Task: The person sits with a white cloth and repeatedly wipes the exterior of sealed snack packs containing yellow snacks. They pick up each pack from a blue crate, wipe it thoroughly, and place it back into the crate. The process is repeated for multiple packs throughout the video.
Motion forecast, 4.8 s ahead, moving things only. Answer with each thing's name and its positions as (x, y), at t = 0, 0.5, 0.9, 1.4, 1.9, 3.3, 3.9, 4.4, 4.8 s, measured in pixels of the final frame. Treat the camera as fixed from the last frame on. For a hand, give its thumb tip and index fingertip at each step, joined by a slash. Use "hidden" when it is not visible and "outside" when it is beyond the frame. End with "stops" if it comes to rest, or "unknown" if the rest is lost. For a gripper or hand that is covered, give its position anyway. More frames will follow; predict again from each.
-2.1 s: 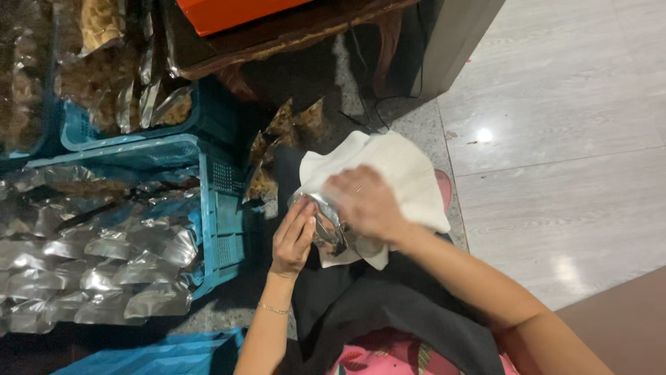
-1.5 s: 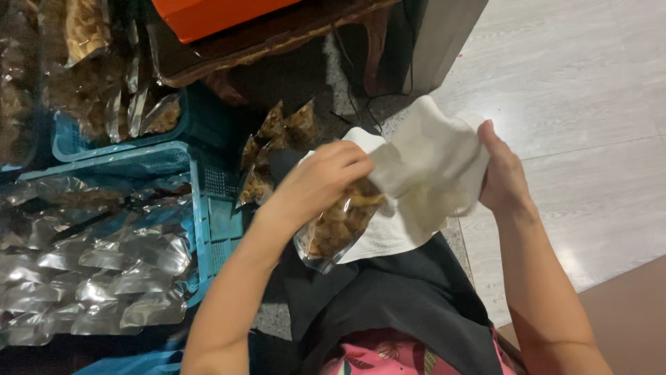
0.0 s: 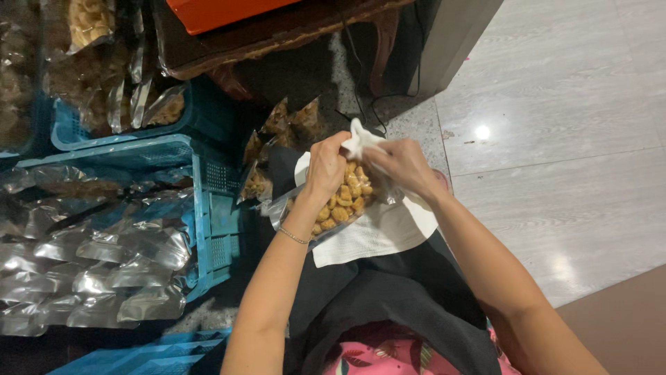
white cloth: (380, 214) (407, 204) (400, 205) (379, 223) (387, 221) (372, 206) (369, 219) stops
foil pack of yellow snacks: (338, 200) (337, 198) (338, 194) (337, 199) (339, 199) (230, 159) (264, 179) (252, 190) (252, 190)
left hand: (343, 146)/(353, 134) (384, 152)/(352, 137) (374, 154)/(359, 136) (357, 151)/(351, 135) (350, 145)/(349, 144) (197, 150)/(203, 136) (256, 192)/(251, 174) (5, 195)/(19, 201) (16, 186)/(29, 194)
right hand: (368, 157)/(369, 165) (481, 153)/(458, 149) (429, 157)/(424, 140) (374, 165)/(377, 156) (364, 152)/(359, 140) (336, 224)/(329, 200) (338, 196)/(331, 180) (288, 184)/(290, 182) (333, 195)/(329, 189)

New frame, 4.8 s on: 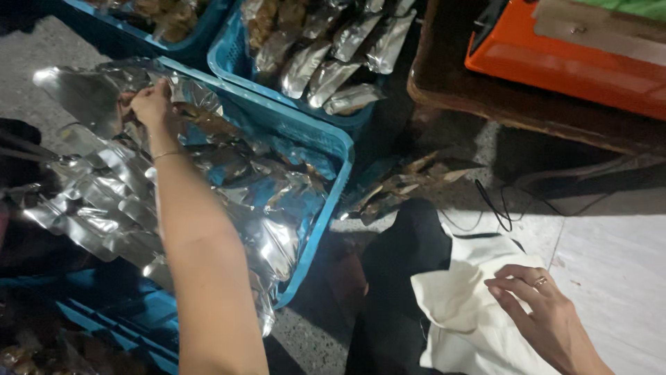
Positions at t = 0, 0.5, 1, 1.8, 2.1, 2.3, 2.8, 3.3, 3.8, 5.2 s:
white cloth: (477, 307) (468, 281) (517, 302) (481, 321) (497, 295) (515, 295) (557, 333) (497, 297) (477, 310) (486, 319)
foil pack of yellow snacks: (135, 89) (191, 127) (484, 273) (503, 308) (502, 294) (470, 310) (560, 341) (485, 332) (482, 305) (484, 321)
left hand: (163, 74)/(165, 85) (201, 146)/(199, 144) (406, 283)/(404, 280) (444, 306)/(450, 303) (449, 305)/(455, 301) (449, 310)/(457, 305) (484, 361)/(500, 356) (434, 342)/(457, 333) (426, 319)/(429, 287) (549, 286)/(540, 271)
right hand: (498, 295)/(493, 284) (483, 316)/(484, 302) outside/(661, 312) (603, 298)/(591, 287) (502, 334)/(497, 323) (480, 321)/(503, 299) outside (510, 308)/(514, 288) (535, 309)/(549, 286) (556, 323)/(544, 317)

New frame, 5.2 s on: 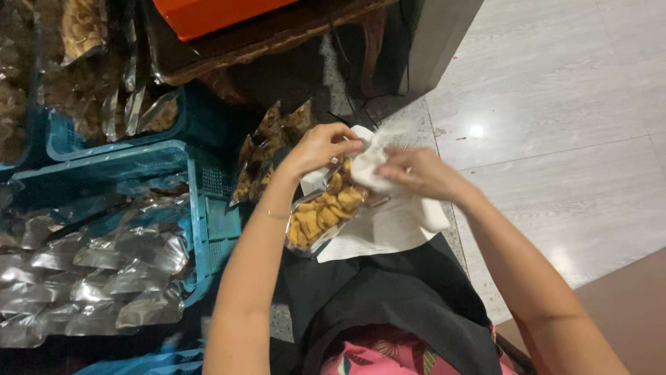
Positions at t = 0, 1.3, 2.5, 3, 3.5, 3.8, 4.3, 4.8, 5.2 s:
white cloth: (387, 208) (378, 215) (384, 219) (375, 223) (381, 218) (379, 221) (371, 207) (365, 203) (365, 203)
foil pack of yellow snacks: (331, 203) (338, 190) (341, 192) (337, 198) (339, 193) (335, 194) (275, 173) (325, 134) (318, 125)
left hand: (359, 149)/(357, 143) (346, 142)/(343, 139) (364, 151)/(359, 144) (362, 154)/(356, 135) (352, 143)/(348, 142) (345, 146)/(345, 143) (247, 133)/(251, 126) (317, 123)/(319, 117) (300, 145)/(304, 124)
right hand: (388, 173)/(388, 175) (384, 192)/(390, 186) (389, 174)/(395, 154) (375, 163)/(377, 155) (382, 183)/(383, 171) (388, 197)/(396, 183) (350, 209)/(355, 146) (374, 157)/(384, 113) (334, 170)/(329, 130)

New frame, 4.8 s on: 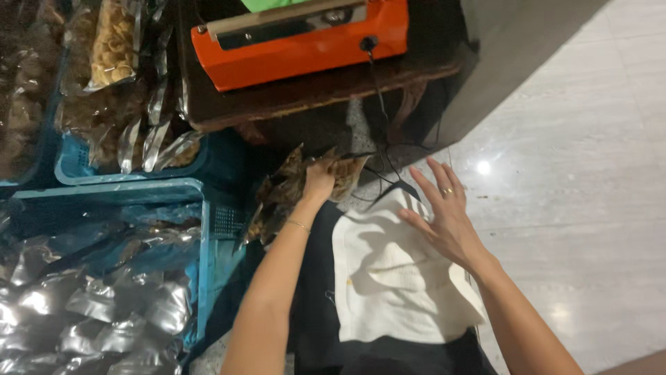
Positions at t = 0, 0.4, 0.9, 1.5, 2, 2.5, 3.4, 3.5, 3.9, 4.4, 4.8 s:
white cloth: (401, 273) (401, 273) (401, 273) (375, 240) (449, 236) (421, 192) (431, 260) (405, 247) (395, 259) (418, 261) (410, 267)
foil pack of yellow snacks: (341, 174) (336, 161) stops
foil pack of yellow snacks: hidden hidden outside outside (323, 220) (255, 212) (367, 236) (343, 246) (350, 246) (336, 239) (352, 239)
left hand: (334, 163)/(336, 157) (315, 184)/(321, 163) outside outside (269, 261)/(269, 249) (202, 291)/(216, 273) (330, 258)/(335, 248) (331, 256)/(335, 247) (330, 258)/(332, 253) (340, 252)/(344, 243) (341, 252)/(343, 244)
right hand: (399, 216)/(411, 172) (357, 226)/(354, 185) (300, 264)/(282, 233) (381, 260)/(373, 237) (501, 195)/(490, 204) (556, 142)/(530, 113) (451, 233)/(445, 206) (383, 266)/(378, 254) (395, 219)/(394, 198) (364, 251)/(350, 220) (387, 229)/(383, 204)

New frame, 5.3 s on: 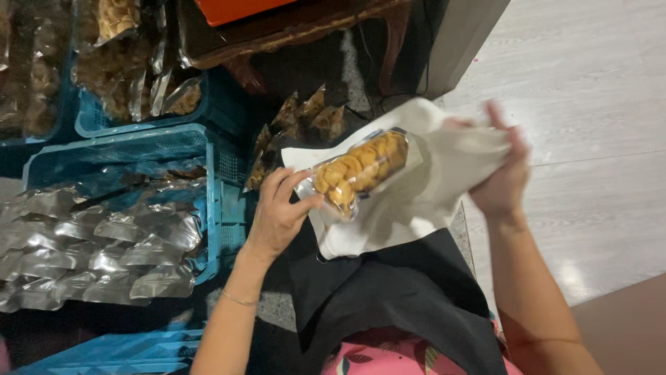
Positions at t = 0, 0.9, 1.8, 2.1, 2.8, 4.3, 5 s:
white cloth: (416, 182) (386, 183) (395, 200) (395, 206) (392, 204) (397, 202) (389, 213)
foil pack of yellow snacks: (356, 172) (312, 187) (340, 197) (349, 186) (349, 193) (351, 192) (350, 199)
left hand: (308, 209)/(319, 199) (318, 209)/(294, 186) (364, 141)/(369, 120) (365, 135)/(366, 127) (371, 135)/(374, 127) (389, 142)/(382, 140) (385, 150)/(378, 127)
right hand: (504, 139)/(464, 115) (328, 182)/(323, 163) (402, 159)/(399, 143) (391, 158)/(394, 133) (380, 140)/(382, 136) (436, 149)/(424, 155) (389, 159)/(397, 147)

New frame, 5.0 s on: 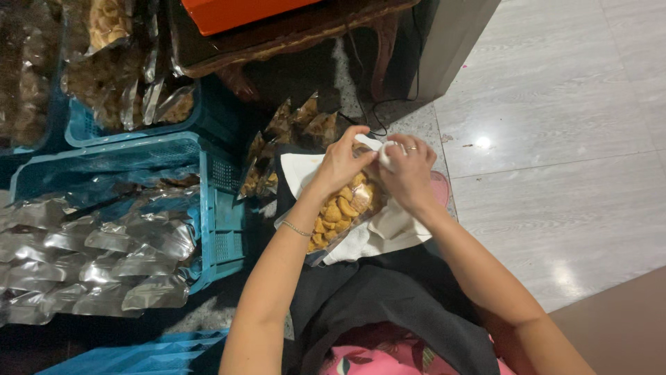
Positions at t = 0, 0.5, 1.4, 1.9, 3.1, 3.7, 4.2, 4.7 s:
white cloth: (380, 219) (384, 217) (380, 218) (382, 218) (355, 199) (354, 189) (352, 193) (366, 182)
foil pack of yellow snacks: (341, 206) (340, 207) (338, 209) (338, 196) (317, 83) (331, 98) (316, 94) (316, 94)
left hand: (374, 157)/(366, 134) (366, 161)/(364, 148) (357, 148)/(355, 146) (353, 142)/(351, 142) (295, 90)/(296, 79) (321, 95)/(323, 88) (273, 118)/(272, 100) (10, 226)/(8, 237)
right hand: (378, 166)/(385, 154) (376, 181)/(381, 166) (359, 167)/(366, 162) (373, 182)/(372, 173) (374, 178)/(379, 165) (372, 180)/(380, 170) (386, 153)/(394, 150) (396, 128)/(397, 133)

